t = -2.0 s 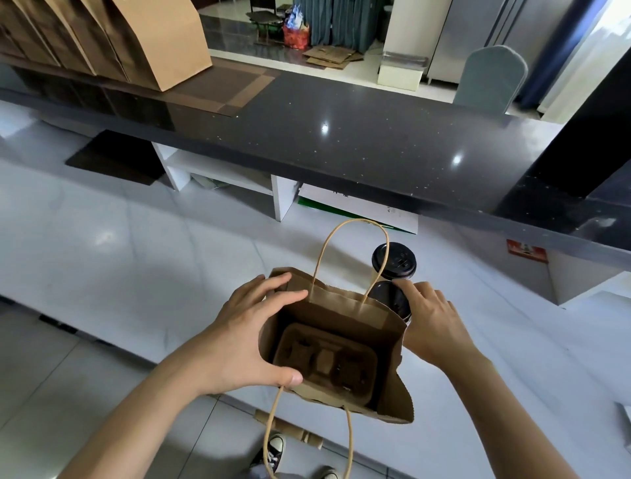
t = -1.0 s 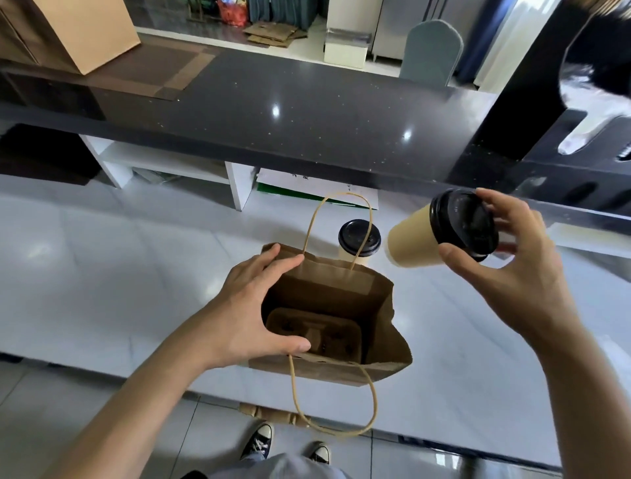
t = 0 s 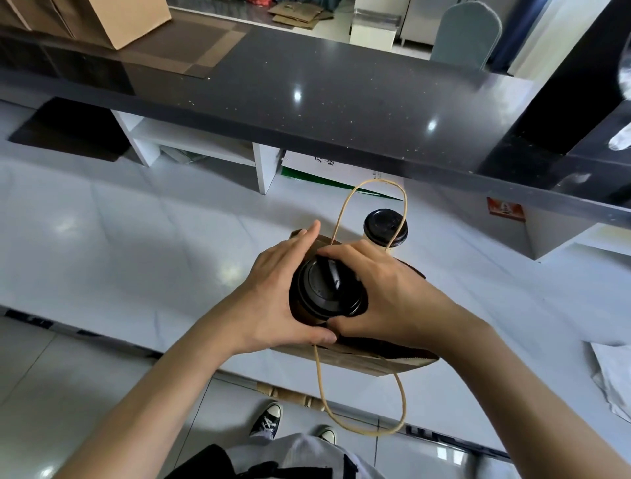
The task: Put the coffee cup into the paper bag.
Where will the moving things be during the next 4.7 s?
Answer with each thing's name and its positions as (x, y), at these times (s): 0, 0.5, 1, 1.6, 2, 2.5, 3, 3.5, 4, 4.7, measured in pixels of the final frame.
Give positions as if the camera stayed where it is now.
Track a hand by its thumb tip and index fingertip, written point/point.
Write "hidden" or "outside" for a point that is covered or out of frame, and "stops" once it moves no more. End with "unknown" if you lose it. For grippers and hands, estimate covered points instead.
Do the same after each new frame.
brown paper bag with handles: (350, 316) (353, 305) (353, 304) (349, 296) (348, 293) (352, 291) (356, 293) (358, 292) stops
paper coffee cup with black lid: (327, 289) (310, 303) (309, 306) (313, 302) (304, 308) (306, 307) (312, 299) stops
paper coffee cup with black lid: (385, 230) (385, 230) (385, 230) (385, 230) (385, 230) (385, 230) (385, 230) (385, 230) (381, 227) (420, 217)
right hand: (328, 324)/(320, 251) (311, 333)/(292, 272) (319, 323)/(294, 269) (328, 322)/(306, 268) (308, 325)/(291, 278) (315, 324)/(288, 278) (337, 283)/(326, 262) (402, 226)/(401, 218) (367, 243)/(391, 203) (406, 231)/(435, 193)

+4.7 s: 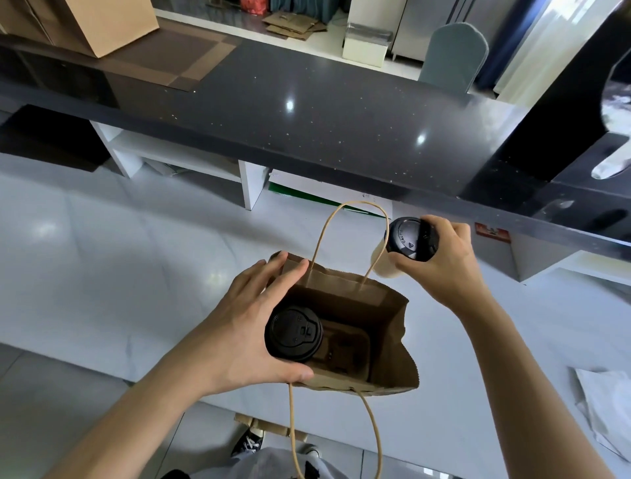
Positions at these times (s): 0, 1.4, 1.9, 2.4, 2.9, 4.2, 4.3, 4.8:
brown paper bag with handles: (342, 328) (326, 336) (322, 337) (319, 340) (313, 338) (487, 429) (534, 455) outside
paper coffee cup with black lid: (407, 244) (346, 333) (343, 338) (337, 344) (338, 345) (446, 376) stops
left hand: (312, 384)/(308, 258) (313, 378)/(313, 260) (310, 383)/(311, 262) (305, 388)/(305, 270) (304, 383)/(307, 270) (459, 475)/(484, 347) outside/(515, 363) outside/(626, 419)
right hand: (393, 258)/(422, 220) (341, 359)/(341, 298) (345, 357)/(343, 306) (351, 328)/(342, 306) (342, 349)/(336, 303) (571, 461)/(572, 401) outside/(601, 415) outside

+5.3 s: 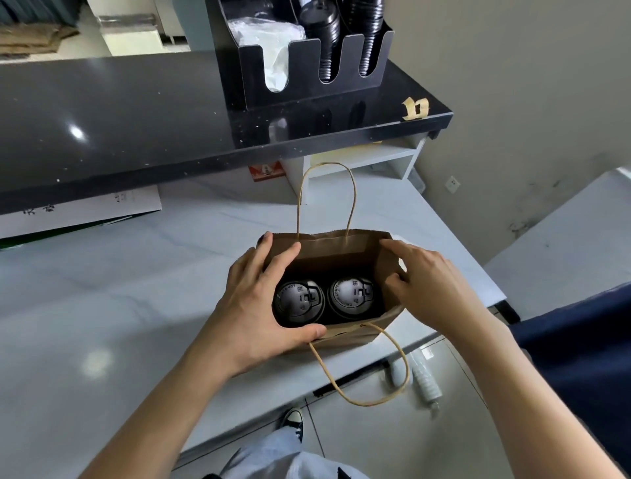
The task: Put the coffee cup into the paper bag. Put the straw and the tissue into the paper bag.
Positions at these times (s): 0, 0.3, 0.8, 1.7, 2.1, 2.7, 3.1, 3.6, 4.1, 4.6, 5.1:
brown paper bag with handles: (330, 289) (318, 253) (331, 220) (347, 214) stops
left hand: (324, 337)/(300, 241) (314, 296)/(290, 211) (324, 260)/(298, 189) (305, 223)/(294, 186) (310, 178)/(308, 148) (343, 61)/(346, 22) outside outside outside outside outside
right hand: (395, 270)/(382, 236) (380, 239)/(368, 210) (374, 208)/(364, 186) (370, 192)/(359, 177) (373, 140)/(365, 123) (379, 36)/(369, 19) outside outside outside outside outside

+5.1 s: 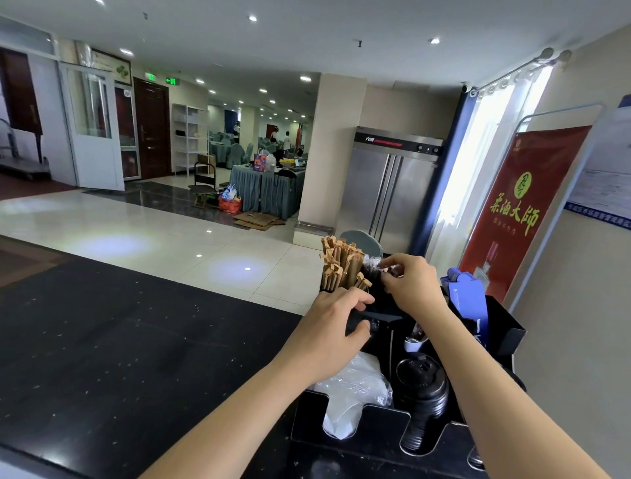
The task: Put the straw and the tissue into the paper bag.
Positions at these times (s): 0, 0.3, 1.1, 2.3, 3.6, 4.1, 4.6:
wrapped black straws: (386, 270) (401, 263) (423, 269) outside hidden hidden hidden
left hand: (365, 320)/(373, 297) (371, 316)/(380, 295) (415, 296)/(410, 284) outside outside outside outside
right hand: (385, 275)/(381, 266) (395, 261)/(400, 254) (443, 237)/(454, 219) outside outside outside outside

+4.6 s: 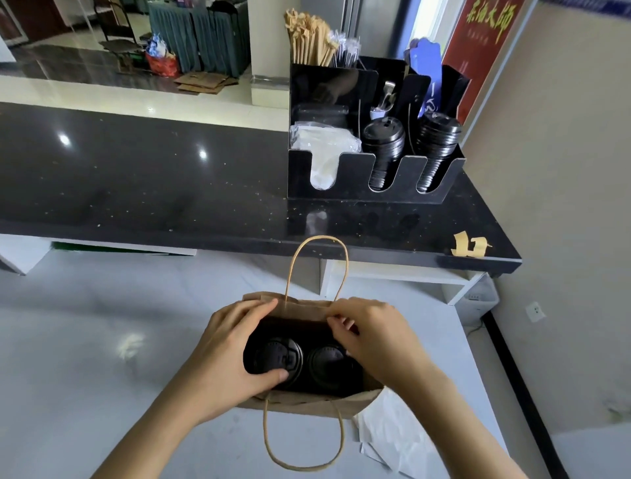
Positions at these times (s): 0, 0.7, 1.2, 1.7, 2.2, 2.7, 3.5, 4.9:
white tissue: (392, 435) (392, 435) (412, 421) (408, 423) (405, 413) (406, 407) (350, 303) (306, 355)
left hand: (286, 376)/(278, 300) (272, 390)/(274, 311) (272, 392)/(273, 312) (270, 390)/(274, 314) (273, 389)/(279, 320) (270, 387)/(279, 324) (275, 385)/(272, 308) (236, 338)/(238, 309)
right hand: (337, 319)/(330, 317) (375, 443)/(383, 422) (401, 411)/(399, 415) (418, 404)/(415, 376) (401, 441)/(389, 433) (385, 428)/(386, 434) (367, 319)/(358, 310) (376, 347)/(385, 338)

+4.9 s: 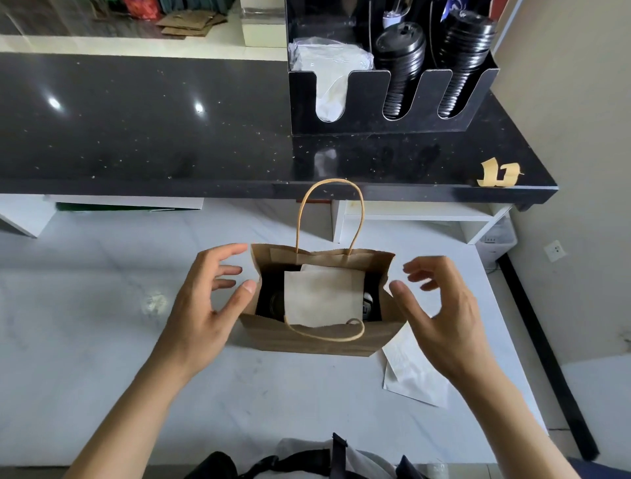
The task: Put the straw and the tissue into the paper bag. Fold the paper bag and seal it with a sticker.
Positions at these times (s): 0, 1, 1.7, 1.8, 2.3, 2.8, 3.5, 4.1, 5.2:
tan sticker strip: (510, 174) (510, 174) (510, 174) (510, 174) (508, 174) (491, 159) (413, 246) (293, 311) (277, 292)
left hand: (249, 282)/(248, 253) (264, 295)/(252, 261) (269, 299)/(277, 285) stops
right hand: (398, 284)/(407, 275) (380, 298)/(383, 284) (420, 249)/(422, 237) (457, 214)/(456, 208) (492, 172)/(490, 173) (494, 171)/(491, 166) (425, 256)/(428, 248) (303, 318)/(303, 317) (286, 293)/(306, 301)

